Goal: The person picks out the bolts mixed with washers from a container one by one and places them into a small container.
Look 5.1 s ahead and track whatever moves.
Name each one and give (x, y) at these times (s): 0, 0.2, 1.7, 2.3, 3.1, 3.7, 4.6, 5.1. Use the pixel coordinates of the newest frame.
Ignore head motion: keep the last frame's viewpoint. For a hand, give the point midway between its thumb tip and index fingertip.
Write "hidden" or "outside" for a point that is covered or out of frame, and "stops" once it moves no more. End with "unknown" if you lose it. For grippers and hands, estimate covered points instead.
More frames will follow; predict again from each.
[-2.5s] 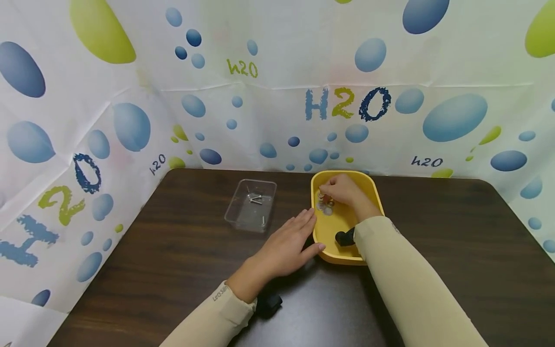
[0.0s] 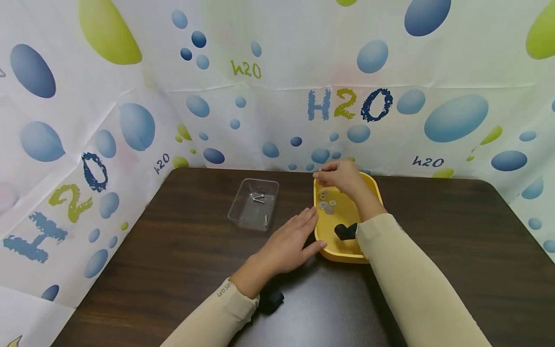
small silver bolt: (316, 174) (309, 171) (249, 200) (249, 209) (252, 212) (251, 215) hidden hidden
left hand: (315, 228) (314, 227) (237, 198) stops
right hand: (308, 174) (304, 171) (241, 205) (242, 215) (246, 218) stops

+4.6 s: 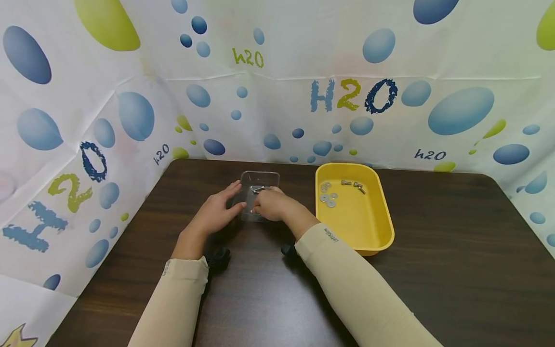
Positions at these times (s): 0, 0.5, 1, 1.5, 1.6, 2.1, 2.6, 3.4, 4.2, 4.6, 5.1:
small silver bolt: (347, 182) (347, 182) (347, 182) (347, 182) (347, 182) (347, 182) (347, 182) hidden hidden (335, 193) (333, 182)
right hand: (247, 214) (247, 212) (247, 190) (275, 165) (285, 161) (327, 159) (334, 167) (335, 182) (334, 187) (329, 186) (325, 184)

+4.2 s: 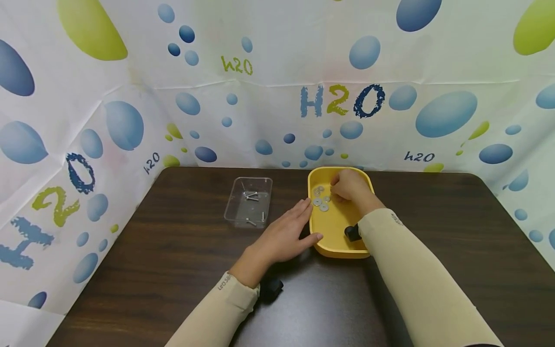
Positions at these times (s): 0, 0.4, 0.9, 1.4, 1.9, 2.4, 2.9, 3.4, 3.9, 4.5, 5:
small silver bolt: hidden (328, 197) (325, 186) (323, 184) (322, 181) (320, 172) (313, 166) (302, 164) (286, 163) (262, 173) (246, 195)
right hand: (326, 190) (321, 190) (317, 188) (315, 188) (314, 185) (311, 176) (304, 169) (292, 167) (277, 167) (251, 178) (238, 194)

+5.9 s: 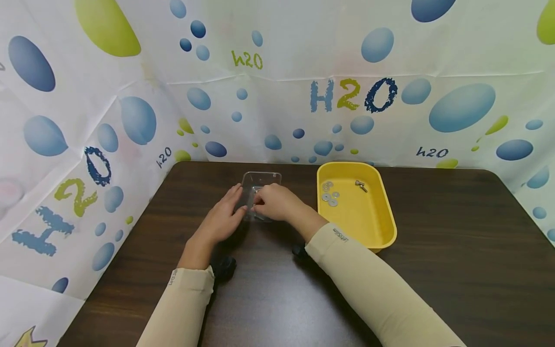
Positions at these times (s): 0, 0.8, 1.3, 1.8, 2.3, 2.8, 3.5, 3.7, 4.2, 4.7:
small silver bolt: (359, 183) (359, 183) (359, 183) (359, 183) (359, 183) (359, 183) hidden hidden hidden (336, 188)
right hand: (246, 209) (247, 212) (247, 207) (257, 185) (292, 161) (329, 163) (344, 184) (347, 186) (339, 187) (329, 186)

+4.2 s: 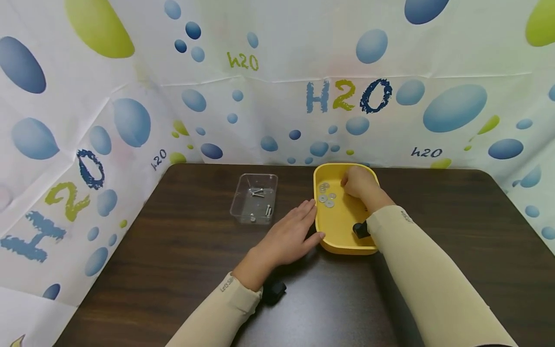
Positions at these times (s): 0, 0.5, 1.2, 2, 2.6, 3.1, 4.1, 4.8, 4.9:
small silver bolt: hidden (333, 189) (327, 180) (326, 171) (313, 162) (296, 154) (251, 179) (253, 199) (253, 200)
right hand: (336, 188) (326, 187) (320, 184) (318, 174) (304, 164) (287, 157) (243, 179) (245, 199) (244, 200)

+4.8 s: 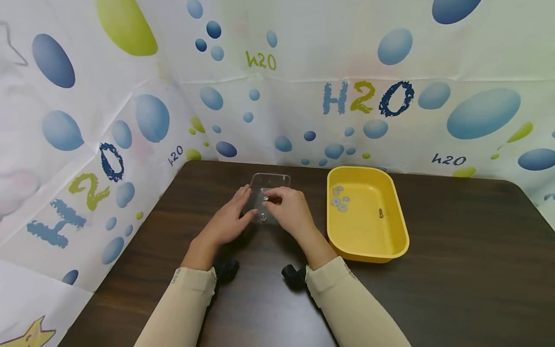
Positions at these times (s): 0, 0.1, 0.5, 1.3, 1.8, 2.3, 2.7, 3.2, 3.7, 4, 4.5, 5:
small silver bolt: (265, 199) (265, 200) (264, 208) stops
right hand: (257, 198) (257, 200) (256, 203) (255, 209) (254, 212) (256, 203) (272, 179) (319, 163) (354, 185) (358, 197) (360, 196) (354, 197)

